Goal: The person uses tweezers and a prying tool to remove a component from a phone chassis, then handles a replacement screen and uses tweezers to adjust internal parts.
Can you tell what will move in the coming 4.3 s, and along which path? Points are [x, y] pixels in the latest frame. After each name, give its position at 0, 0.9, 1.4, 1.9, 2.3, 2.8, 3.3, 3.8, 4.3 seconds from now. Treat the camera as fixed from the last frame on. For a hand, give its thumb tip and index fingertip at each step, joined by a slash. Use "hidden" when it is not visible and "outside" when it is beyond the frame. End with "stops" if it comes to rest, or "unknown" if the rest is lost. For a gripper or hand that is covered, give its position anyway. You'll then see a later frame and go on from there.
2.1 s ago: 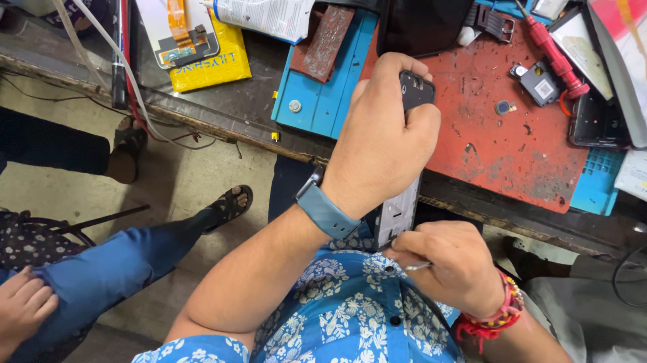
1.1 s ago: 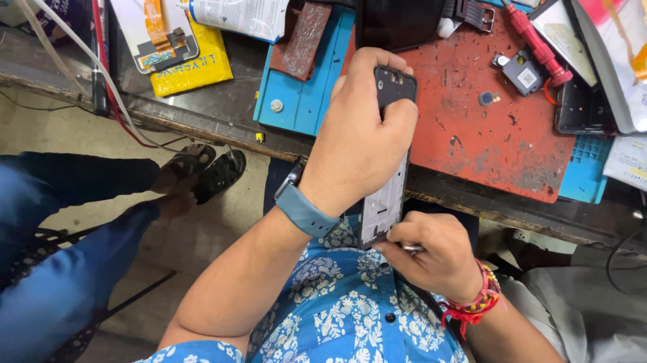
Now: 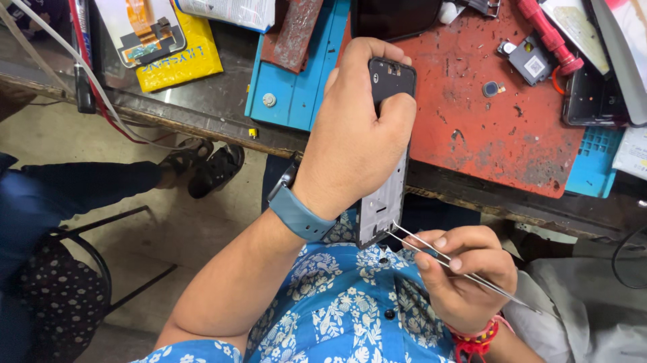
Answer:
metal tweezers: [463, 270] [451, 260] [432, 289] [437, 295] [424, 270] [401, 241] [430, 226] [449, 242] [401, 228]
right hand: [421, 258]/[460, 258] [417, 256]/[448, 256] [407, 262]/[433, 283] [390, 248]/[404, 233] [380, 239]/[390, 234] [390, 248]/[384, 232] [385, 240]/[390, 239] [395, 241]/[403, 235] [379, 244]/[386, 231]

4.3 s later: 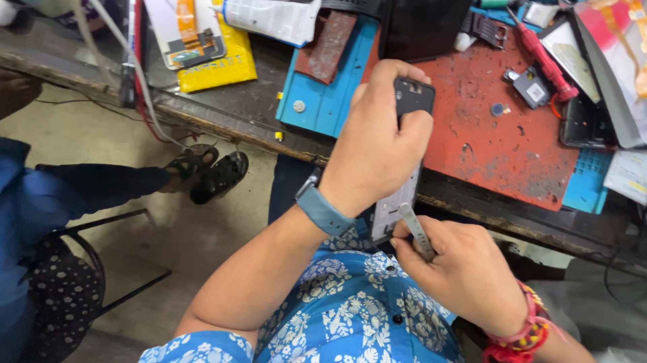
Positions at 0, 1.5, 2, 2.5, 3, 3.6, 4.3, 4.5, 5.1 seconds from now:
black and silver phone chassis: [406, 184] [446, 166] [477, 162] [409, 162] [365, 170] [315, 217] [345, 223] stops
metal tweezers: [417, 232] [511, 204] [534, 185] hidden hidden [497, 225] [488, 262] [488, 272] [466, 239]
left hand: [416, 113]/[418, 79] [455, 111]/[454, 90] [447, 173]/[437, 85] [357, 159]/[411, 102] [338, 188]/[362, 125] [319, 242]/[275, 184] [350, 254]/[298, 201] [352, 255]/[300, 202] [345, 248]/[296, 200]
right hand: [395, 246]/[402, 235] [472, 216]/[470, 232] [505, 196]/[487, 181] [514, 168]/[504, 155] [491, 157]/[492, 150] [462, 194]/[476, 202] [449, 224]/[466, 231] [443, 224]/[461, 233] [435, 208]/[450, 221]

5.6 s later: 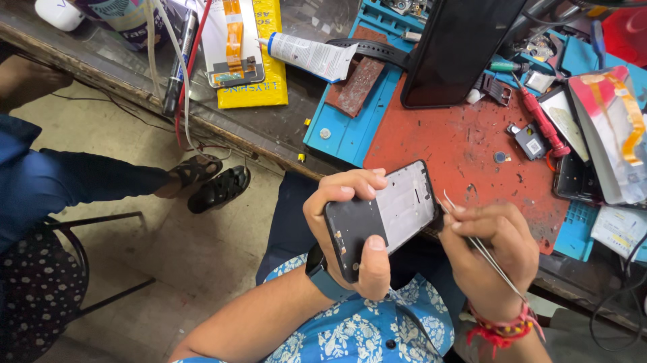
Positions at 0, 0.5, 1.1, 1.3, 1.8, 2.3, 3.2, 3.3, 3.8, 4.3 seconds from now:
metal tweezers: [483, 250] [472, 224] [479, 228] [477, 220] [478, 222] [473, 215] [501, 237] [501, 234] [495, 235] [491, 236]
right hand: [448, 218]/[462, 225] [440, 200]/[454, 206] [443, 200]/[454, 207] [441, 190]/[454, 198] [440, 195]/[451, 200] [435, 188]/[445, 192] [448, 210]/[456, 210] stops

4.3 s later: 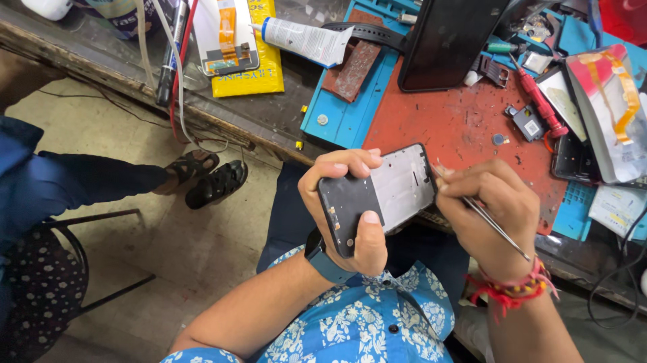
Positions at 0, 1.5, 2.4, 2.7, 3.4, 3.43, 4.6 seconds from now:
black and silver phone chassis: [377, 199] [409, 175] [407, 173] [401, 175] [402, 180] [403, 180] [371, 188]
metal tweezers: [485, 215] hidden [492, 183] [517, 167] [506, 200] [506, 199] [517, 264]
left hand: [374, 211]/[340, 168] [413, 182]/[388, 147] [419, 183]/[389, 146] [408, 186]/[381, 150] [414, 190]/[385, 155] [413, 191]/[385, 155] [362, 197]/[336, 156]
right hand: [441, 189]/[448, 189] [442, 161]/[438, 127] [455, 156]/[449, 117] [486, 121]/[482, 123] [481, 164]/[481, 161] [481, 163]/[481, 160] [475, 210]/[479, 209]

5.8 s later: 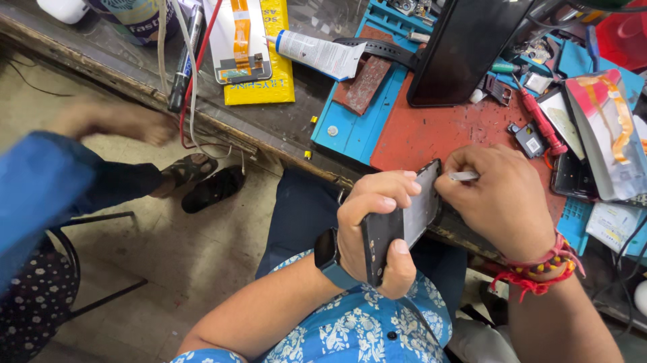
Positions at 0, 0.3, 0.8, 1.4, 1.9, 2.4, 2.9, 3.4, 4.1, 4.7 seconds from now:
black and silver phone chassis: [404, 221] [392, 208] [418, 280] [422, 323] [426, 329] [425, 331] [426, 335] stops
metal tweezers: [462, 176] [537, 200] [573, 266] [528, 326] [515, 329] [517, 332] [531, 333] stops
left hand: [404, 237]/[386, 201] [386, 220]/[365, 178] [394, 230]/[433, 211] [383, 238]/[463, 280] [398, 243]/[471, 261] [402, 251]/[465, 257] [408, 262]/[465, 254] [410, 262]/[460, 252] [413, 261]/[459, 256] [409, 263]/[460, 260]
right hand: [444, 179]/[451, 175] [509, 181]/[501, 189] [643, 285]/[582, 266] [483, 299]/[525, 311] [469, 301]/[502, 313] [465, 302]/[495, 314] [471, 309]/[498, 310] [472, 303]/[497, 312] stops

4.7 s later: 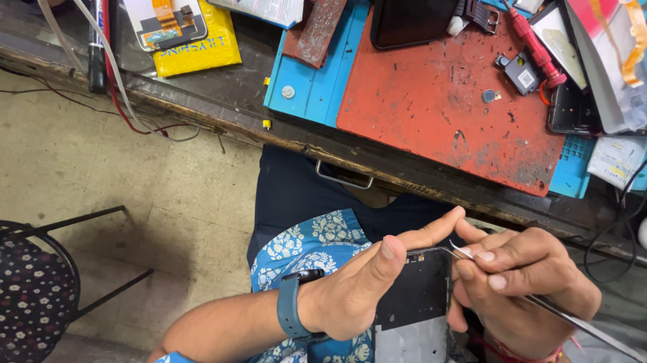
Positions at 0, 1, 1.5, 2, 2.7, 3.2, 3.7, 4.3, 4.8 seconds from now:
black and silver phone chassis: [411, 318] [422, 315] [427, 322] [439, 317] [451, 312] [446, 317] [443, 317] [420, 252] [433, 198]
metal tweezers: [531, 299] [545, 298] [560, 298] [541, 291] [552, 310] [525, 310] [526, 309] [541, 330] [580, 284]
left hand: [387, 241]/[453, 224] [414, 242]/[434, 191] [432, 254]/[443, 196] [444, 251]/[451, 201] [462, 243]/[467, 200] [459, 240]/[463, 205] [458, 241]/[461, 210] [330, 192]/[380, 115] [390, 190]/[410, 165]
right hand: [466, 267]/[494, 276] [471, 250]/[464, 226] [454, 261]/[443, 252] [455, 257]/[443, 250] [498, 248]/[501, 233] [473, 262]/[474, 241] [470, 260]/[467, 244] [477, 266]/[456, 241] [510, 232]/[482, 212]

